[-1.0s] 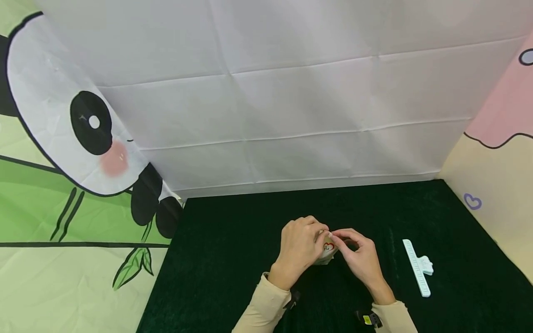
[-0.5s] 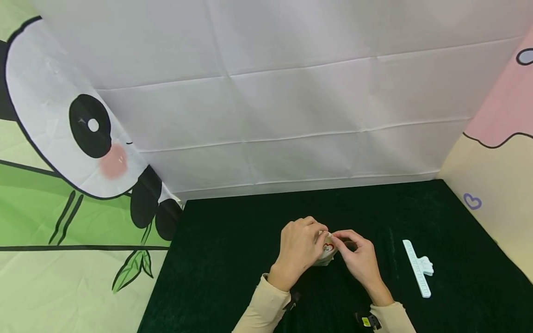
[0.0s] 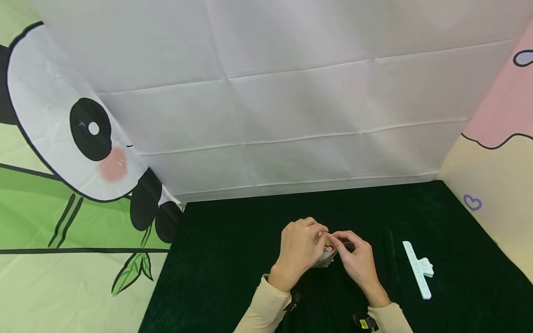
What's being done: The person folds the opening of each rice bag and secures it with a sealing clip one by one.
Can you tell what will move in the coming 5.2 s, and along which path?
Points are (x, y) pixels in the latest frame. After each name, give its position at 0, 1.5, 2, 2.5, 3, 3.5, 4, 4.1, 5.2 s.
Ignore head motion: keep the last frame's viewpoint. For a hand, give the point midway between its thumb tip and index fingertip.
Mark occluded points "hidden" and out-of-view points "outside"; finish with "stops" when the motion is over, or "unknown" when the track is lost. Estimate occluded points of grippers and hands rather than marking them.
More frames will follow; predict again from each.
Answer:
left hand: (319, 232) (321, 232) (323, 234) (324, 236) (324, 236) (327, 239) stops

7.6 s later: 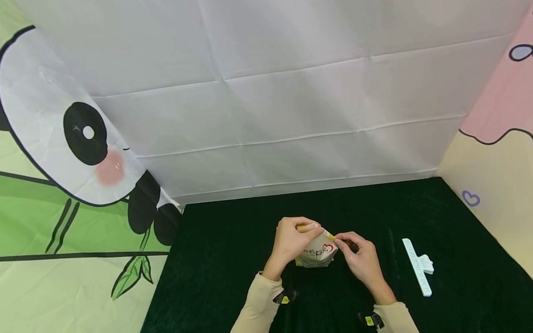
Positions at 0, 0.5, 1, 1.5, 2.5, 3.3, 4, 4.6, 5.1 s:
right hand: (328, 239) (327, 239) (325, 237) (325, 238) (332, 235) (356, 228) (371, 231) (384, 232) (396, 238)

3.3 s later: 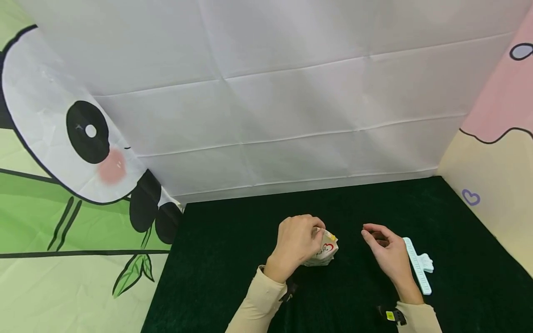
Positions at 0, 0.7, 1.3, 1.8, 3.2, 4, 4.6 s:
right hand: (356, 226) (371, 230) (384, 231) (396, 237) (415, 255) (411, 258) (409, 251)

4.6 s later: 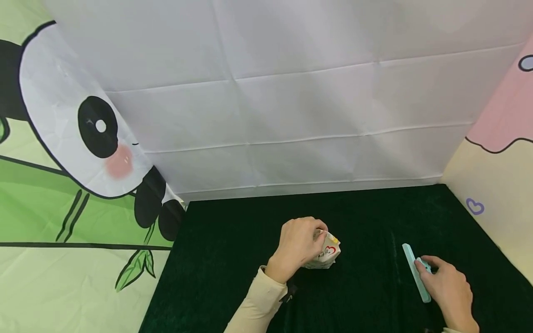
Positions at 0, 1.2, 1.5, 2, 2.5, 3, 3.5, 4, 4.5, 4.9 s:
light turquoise sealing clip: (417, 271) (416, 269) (418, 268) (419, 259) (412, 253) (402, 248) (402, 246) (389, 244) (376, 242) (368, 241)
right hand: (411, 257) (412, 260) (411, 260) (412, 254) (410, 249) (401, 245) (397, 243) (384, 241) (377, 241) (371, 241)

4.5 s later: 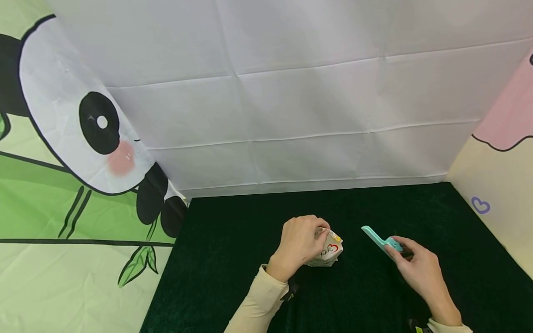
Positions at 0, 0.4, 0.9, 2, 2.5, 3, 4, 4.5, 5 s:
light turquoise sealing clip: (384, 244) (377, 244) (370, 245) (358, 241) (356, 239) (353, 239) (348, 236) stops
right hand: (381, 240) (374, 240) (367, 240) (357, 237) (354, 236) (352, 235) (348, 231) stops

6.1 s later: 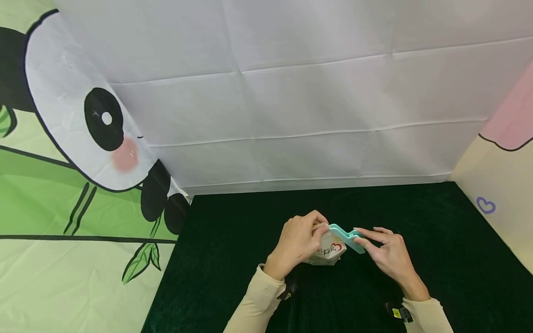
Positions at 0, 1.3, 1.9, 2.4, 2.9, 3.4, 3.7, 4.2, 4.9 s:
left hand: (319, 225) (316, 230) (311, 238) (309, 242) stops

